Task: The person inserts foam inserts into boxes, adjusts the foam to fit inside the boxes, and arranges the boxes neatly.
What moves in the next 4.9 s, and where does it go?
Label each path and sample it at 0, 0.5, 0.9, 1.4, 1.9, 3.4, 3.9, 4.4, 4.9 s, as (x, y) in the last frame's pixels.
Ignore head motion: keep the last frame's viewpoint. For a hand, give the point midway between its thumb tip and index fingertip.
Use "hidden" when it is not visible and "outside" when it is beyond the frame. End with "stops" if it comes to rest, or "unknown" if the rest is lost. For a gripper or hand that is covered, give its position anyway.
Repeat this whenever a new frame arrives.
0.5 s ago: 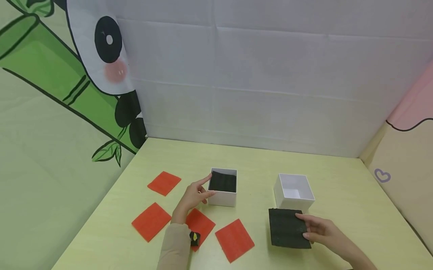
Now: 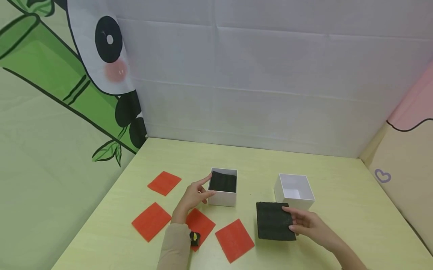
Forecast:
black foam sheet: (275, 221) (267, 211) (260, 204) (249, 191) (239, 182) (223, 179) stops
right hand: (280, 217) (271, 208) (264, 200) (253, 189) (242, 179) (222, 178) (220, 179) (220, 181) (219, 183)

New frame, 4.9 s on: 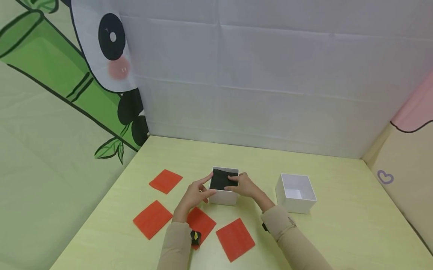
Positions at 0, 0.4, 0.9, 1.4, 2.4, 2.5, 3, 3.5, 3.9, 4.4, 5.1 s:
right hand: (221, 182) (216, 183) (213, 192) (213, 192) (216, 187) (214, 186) (212, 189) (212, 186) (217, 187) (224, 192) (242, 203)

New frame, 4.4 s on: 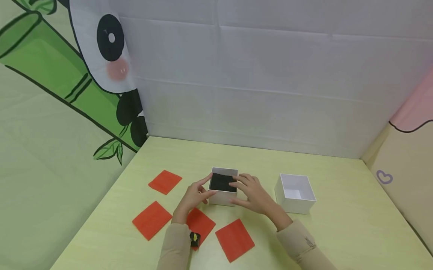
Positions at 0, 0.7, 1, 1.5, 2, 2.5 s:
right hand: (223, 192) (241, 204) (249, 209) (265, 221) (284, 232) (298, 247)

